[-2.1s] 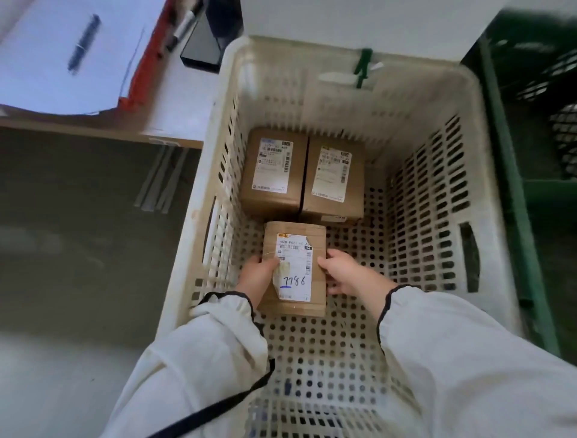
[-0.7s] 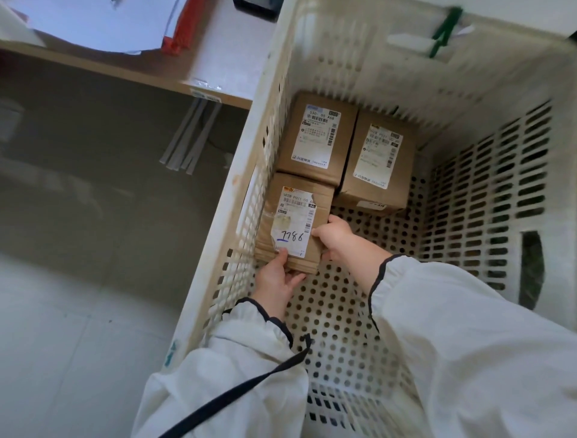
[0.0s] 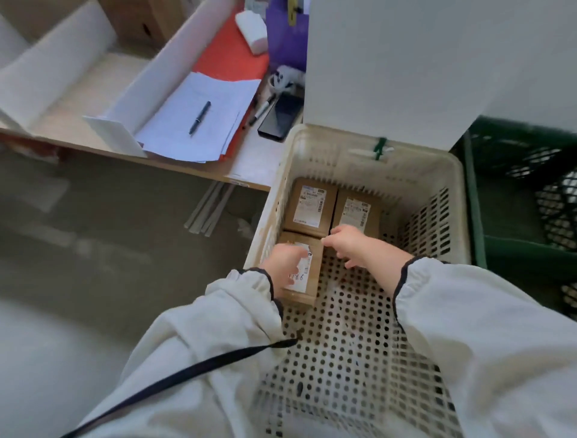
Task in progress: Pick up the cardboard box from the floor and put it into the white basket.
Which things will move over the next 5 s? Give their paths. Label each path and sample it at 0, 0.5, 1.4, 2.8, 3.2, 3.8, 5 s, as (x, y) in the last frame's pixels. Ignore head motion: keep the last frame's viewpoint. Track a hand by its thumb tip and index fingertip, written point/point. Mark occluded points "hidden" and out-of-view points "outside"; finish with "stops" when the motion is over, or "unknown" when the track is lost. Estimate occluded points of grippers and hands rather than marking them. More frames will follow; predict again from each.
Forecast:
left hand: (306, 253)/(303, 255) (213, 242)/(213, 234) unknown
right hand: (320, 241)/(330, 233) (238, 233)/(253, 222) unknown

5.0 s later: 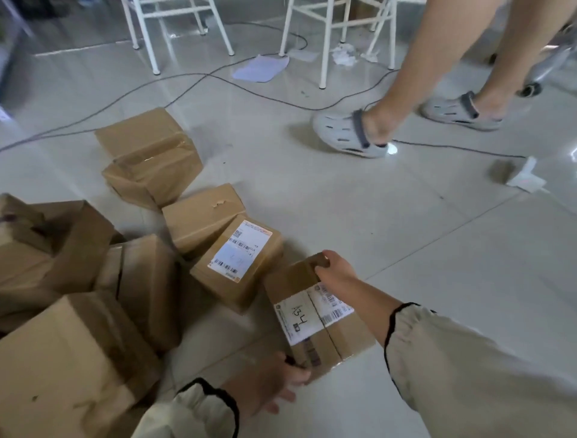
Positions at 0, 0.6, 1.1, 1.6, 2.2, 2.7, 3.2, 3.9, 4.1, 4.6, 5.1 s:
cardboard box labeled 134: (317, 316) (313, 348) (309, 334) (310, 333) (336, 317) hidden hidden hidden hidden hidden hidden
left hand: (313, 367)/(308, 361) (270, 319)/(256, 344) (273, 343)/(268, 344) (272, 342)/(269, 347) (284, 314)/(268, 300) unknown
right hand: (322, 268)/(318, 255) (349, 292)/(350, 300) (338, 310)/(342, 320) (336, 314)/(341, 321) (393, 288)/(394, 300) unknown

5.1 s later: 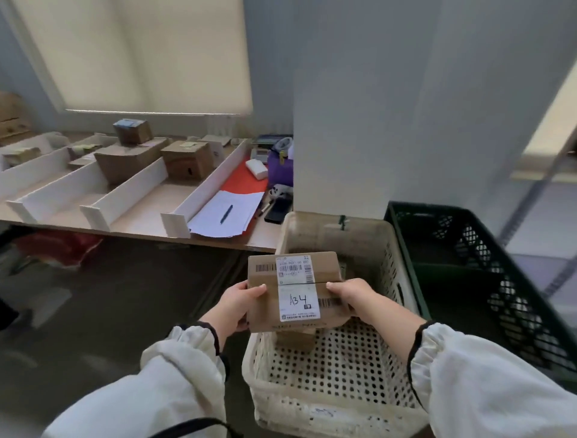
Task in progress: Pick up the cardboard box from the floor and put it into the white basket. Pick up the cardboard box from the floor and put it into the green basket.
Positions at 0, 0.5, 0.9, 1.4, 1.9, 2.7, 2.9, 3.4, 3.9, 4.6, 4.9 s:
cardboard box labeled 134: (297, 290) (349, 292) (349, 316) (346, 324) (342, 326) (343, 326) (341, 325) (341, 325) (341, 325) hidden hidden
left hand: (265, 287)/(261, 281) (319, 277)/(315, 277) (327, 296)/(319, 301) (327, 302)/(319, 307) (324, 310)/(315, 309) (326, 309)/(314, 308) (325, 294)/(318, 298) (313, 273)/(300, 261) (211, 330)/(192, 307) unknown
right hand: (324, 286)/(329, 291) (371, 286)/(375, 294) (367, 312)/(370, 316) (360, 312)/(379, 321) (352, 317)/(368, 324) (354, 314)/(372, 317) (351, 291)/(363, 291) (330, 263)/(336, 263) (238, 291)/(239, 281) unknown

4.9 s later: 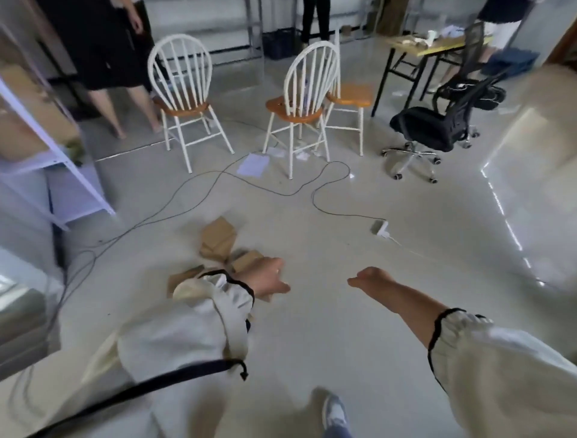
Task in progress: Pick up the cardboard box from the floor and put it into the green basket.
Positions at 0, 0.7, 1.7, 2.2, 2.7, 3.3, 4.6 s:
small cardboard box with white and orange label: hidden (256, 260) (268, 281) (272, 281) (276, 282) (272, 290) (271, 285)
left hand: (287, 289)/(279, 276) (255, 290)/(249, 286) (264, 285)/(257, 278) (262, 278)/(250, 275) (262, 280)/(251, 288) (260, 280)/(262, 287) (262, 277)/(263, 285)
right hand: (347, 280)/(354, 279) (283, 272)/(289, 275) (277, 272)/(278, 268) (282, 280)/(288, 280) (280, 269)/(288, 259) (277, 287)/(282, 290) (278, 278)/(277, 280)

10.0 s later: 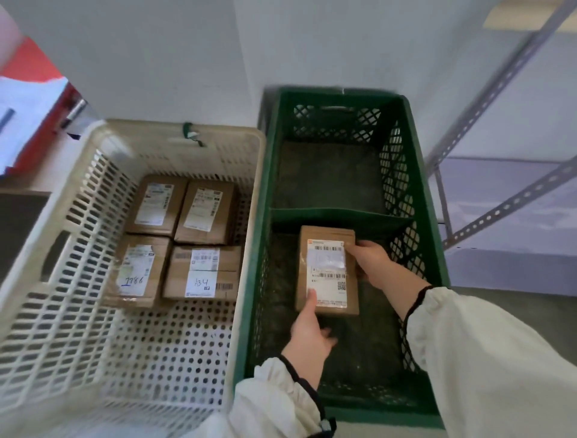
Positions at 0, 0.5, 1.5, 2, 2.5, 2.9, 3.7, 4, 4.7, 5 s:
small cardboard box with white and orange label: (327, 271) (295, 263) (290, 261) (280, 286) hidden hidden hidden hidden hidden hidden
left hand: (316, 284)/(315, 305) (287, 277)/(292, 292) (290, 272)/(288, 278) (139, 278)/(114, 232) outside outside unknown
right hand: (344, 244)/(348, 244) (313, 236)/(318, 237) (315, 220)/(334, 216) (202, 232)/(207, 186) outside outside unknown

